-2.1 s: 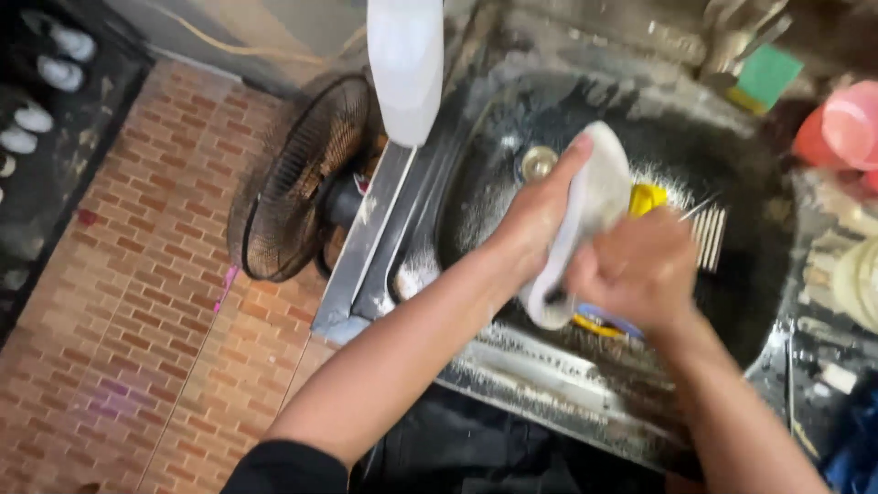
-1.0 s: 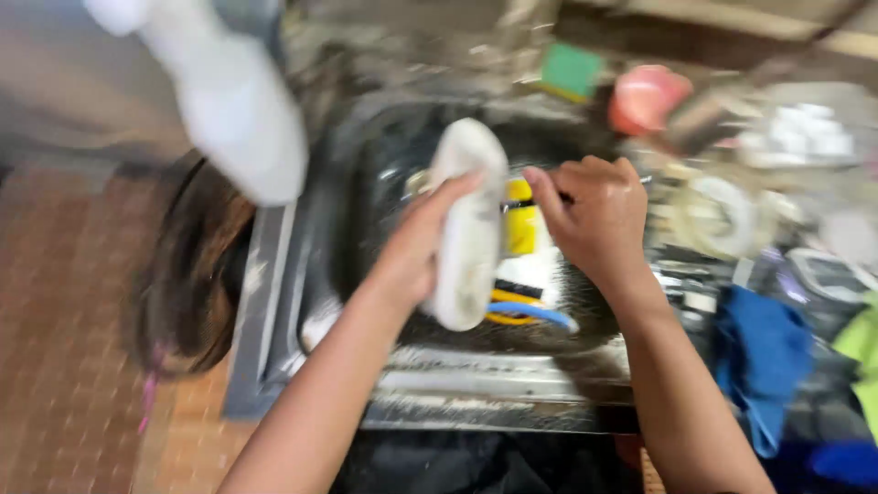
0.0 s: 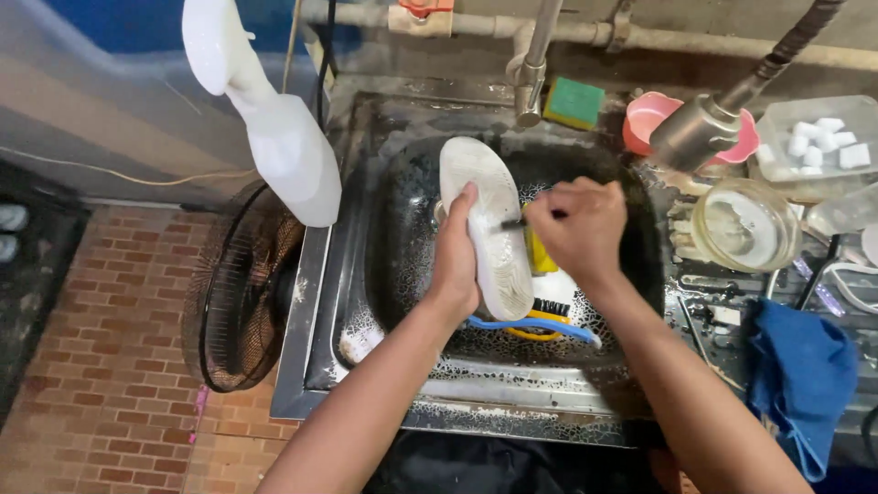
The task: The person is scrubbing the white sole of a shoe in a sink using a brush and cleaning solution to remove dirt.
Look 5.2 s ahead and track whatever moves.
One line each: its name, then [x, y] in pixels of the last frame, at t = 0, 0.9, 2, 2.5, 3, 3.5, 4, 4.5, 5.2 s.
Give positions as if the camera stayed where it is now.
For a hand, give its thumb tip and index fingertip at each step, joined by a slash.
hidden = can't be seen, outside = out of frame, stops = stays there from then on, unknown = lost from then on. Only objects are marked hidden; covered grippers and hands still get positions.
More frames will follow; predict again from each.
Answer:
white shoe: [488, 228] [501, 241] [499, 249] [505, 257] [510, 264] [483, 239] [476, 239] [483, 241] [475, 229]
thin black brush: [556, 217] [565, 198] [534, 232] [544, 233] [563, 211] [557, 202] [541, 212] [545, 213] [541, 221]
left hand: [474, 181]/[490, 192] [491, 188]/[522, 199] [482, 189]/[519, 198] [490, 199]/[524, 217] [509, 202]/[536, 226] [475, 183]/[501, 199] [464, 183]/[489, 201] [468, 181]/[497, 199] [457, 174]/[486, 182]
right hand: [533, 198]/[548, 229] [554, 182]/[566, 219] [517, 210]/[536, 250] [523, 214]/[537, 248] [548, 190]/[566, 228] [545, 188]/[560, 219] [526, 194]/[544, 230] [531, 194]/[552, 231] [523, 203]/[550, 234]

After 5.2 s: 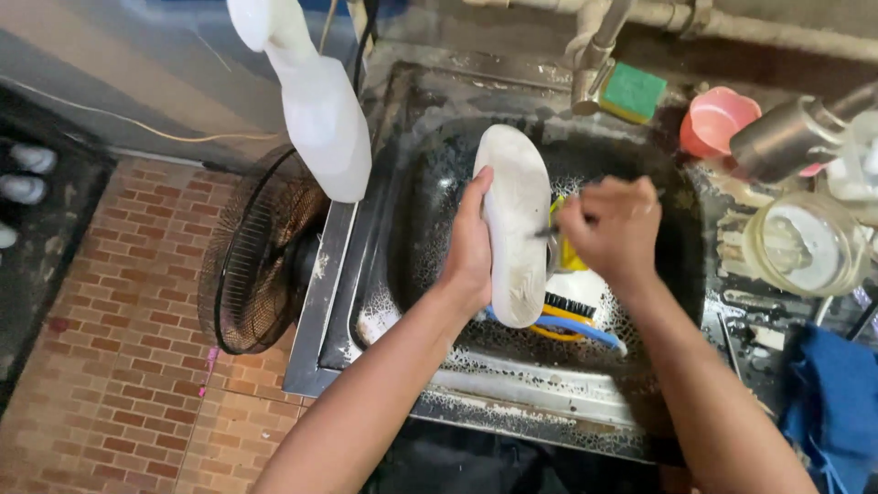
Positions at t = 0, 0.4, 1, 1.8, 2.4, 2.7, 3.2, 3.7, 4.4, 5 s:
white shoe: [514, 225] [490, 221] [481, 211] [476, 214] [486, 215] [484, 216] [489, 217] [495, 217] [505, 222] [499, 229]
thin black brush: [584, 222] [552, 246] [565, 227] [564, 218] [554, 241] [538, 254] [545, 246] [553, 238] [587, 201] [572, 231]
left hand: [504, 165]/[531, 175] [465, 165]/[497, 169] [452, 164]/[483, 158] [448, 169]/[475, 159] [468, 166]/[495, 164] [458, 176]/[487, 170] [469, 175]/[499, 169] [479, 169]/[505, 172] [490, 177]/[518, 183] [487, 174]/[518, 173]
right hand: [567, 201]/[592, 237] [533, 221]/[553, 262] [552, 204]/[567, 250] [548, 198]/[567, 240] [533, 214]/[552, 260] [516, 228]/[539, 271] [525, 222]/[542, 263] [535, 211]/[545, 257] [580, 180]/[586, 225] [553, 211]/[571, 253]

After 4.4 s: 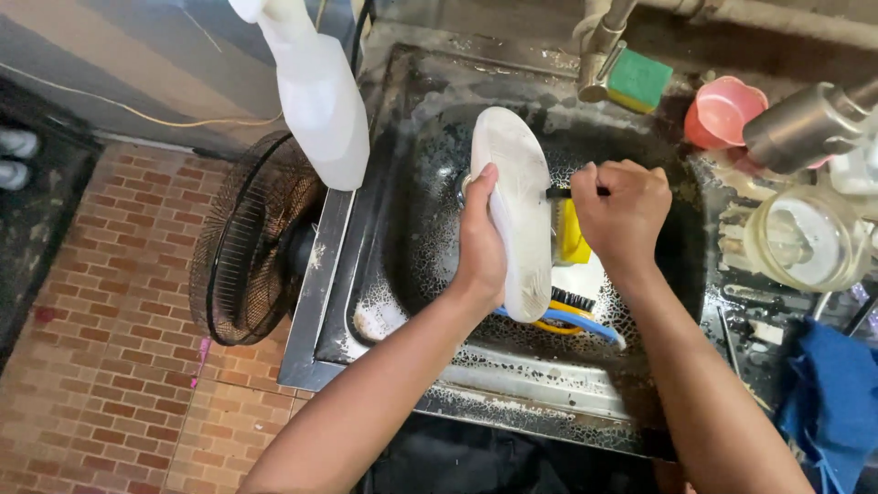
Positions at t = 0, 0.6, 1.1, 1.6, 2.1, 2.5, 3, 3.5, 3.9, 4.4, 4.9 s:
white shoe: [516, 214] [510, 222] [527, 227] [538, 228] [541, 233] [537, 233] [537, 238] [538, 242] [546, 256] [549, 255] [554, 263]
thin black brush: [598, 192] [582, 223] [605, 193] [615, 189] [620, 188] [576, 230] [588, 220] [595, 216] [607, 219] [593, 237] [625, 211]
left hand: [503, 167]/[530, 174] [499, 163]/[530, 163] [520, 172]/[553, 181] [533, 180]/[556, 186] [547, 186]/[564, 182] [545, 176]/[559, 173] [549, 183]/[566, 177] [545, 185]/[571, 199] [550, 195]/[573, 219] [558, 195]/[579, 221] [578, 205]/[584, 235]
right hand: [591, 170]/[597, 217] [563, 202]/[580, 245] [593, 171]/[599, 216] [601, 168]/[611, 212] [605, 163]/[622, 206] [552, 206]/[574, 251] [565, 199]/[588, 239] [574, 197]/[591, 233] [588, 195]/[608, 235] [566, 206]/[591, 253] [604, 184]/[627, 231]

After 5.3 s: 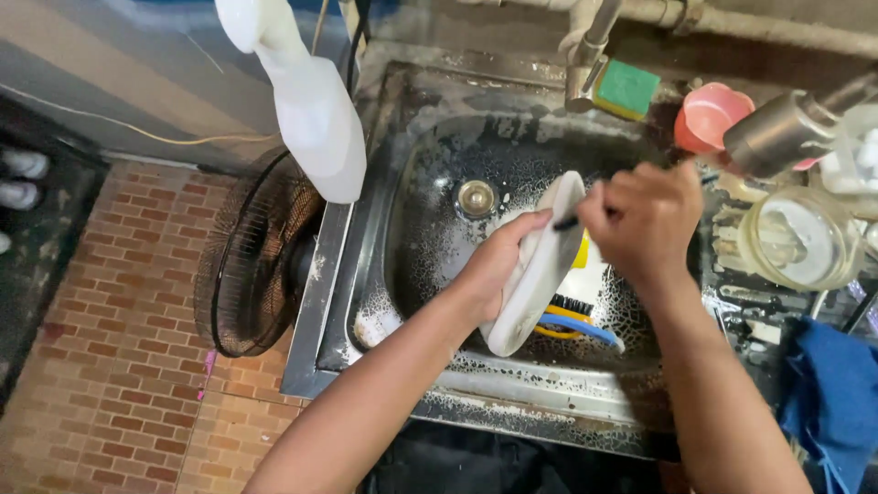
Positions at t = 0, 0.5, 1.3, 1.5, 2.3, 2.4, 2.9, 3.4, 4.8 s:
white shoe: [538, 265] [534, 250] [511, 236] [514, 238] [512, 227] [514, 230] [510, 202] [520, 199] [523, 211]
thin black brush: [612, 210] [574, 251] [549, 252] [566, 212] [591, 193] [584, 208] [576, 193] [588, 197] [681, 252]
thin metal pick: [723, 327] [723, 327] [723, 327] [723, 327] [723, 327] [723, 327] [723, 327] [723, 327] [675, 242]
left hand: [562, 211]/[569, 236] [539, 196]/[553, 223] [509, 175]/[528, 197] [508, 174]/[529, 199] [498, 163]/[525, 180] [505, 167]/[526, 185] [504, 197]/[516, 188] [524, 207]/[528, 186] [516, 183]/[537, 175]
right hand: [599, 182]/[617, 228] [541, 228]/[574, 265] [511, 243]/[542, 274] [535, 196]/[567, 233] [576, 175]/[592, 216] [564, 184]/[584, 227] [545, 223]/[558, 223] [545, 236]/[561, 230] [655, 259]/[673, 248]

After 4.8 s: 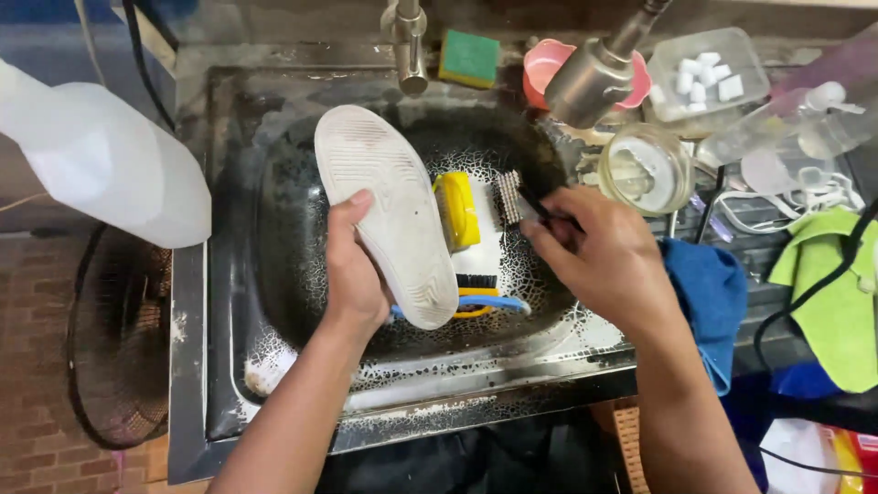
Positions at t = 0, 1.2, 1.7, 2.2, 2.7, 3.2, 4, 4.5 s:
white shoe: [388, 217] [379, 223] [367, 217] [373, 221] [364, 226] [367, 219] [381, 226] [390, 230]
thin black brush: [551, 220] [477, 183] [470, 195] [463, 203] [460, 197] [460, 203] stops
thin metal pick: [542, 213] [478, 184] [464, 186] [456, 194] [457, 187] [458, 190] [462, 207] [463, 207]
left hand: [368, 192]/[396, 174] [365, 202]/[392, 209] [356, 197]/[385, 208] [355, 201]/[387, 204] [356, 204]/[379, 209] [338, 194]/[370, 189] [353, 207]/[380, 193] [358, 214]/[382, 193]
right hand: [531, 232]/[545, 216] [444, 190]/[448, 183] [429, 189]/[442, 191] [421, 194]/[431, 202] [424, 192]/[431, 200] [421, 198]/[431, 206] [428, 204]/[441, 206] [425, 203]/[438, 210]

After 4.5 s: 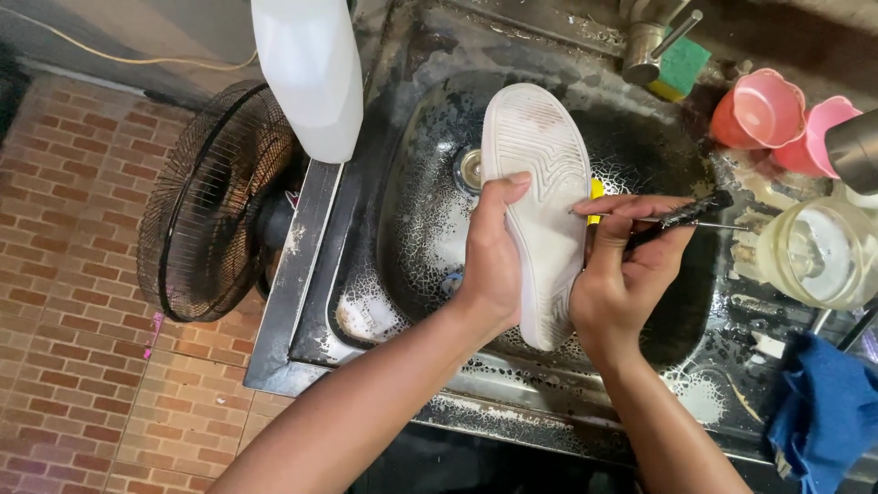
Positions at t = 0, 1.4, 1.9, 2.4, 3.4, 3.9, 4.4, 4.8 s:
thin black brush: [665, 222] [676, 233] [672, 234] [676, 243] [667, 233] [669, 234] [672, 239] [665, 233]
left hand: [517, 186]/[544, 172] [521, 179]/[555, 164] [521, 183]/[560, 166] stops
right hand: [623, 202]/[629, 215] [622, 210]/[628, 219] [622, 213]/[627, 221] [620, 216]/[632, 225] [619, 214]/[629, 223] [619, 213]/[624, 221] [615, 218]/[624, 222] [609, 217]/[619, 224]

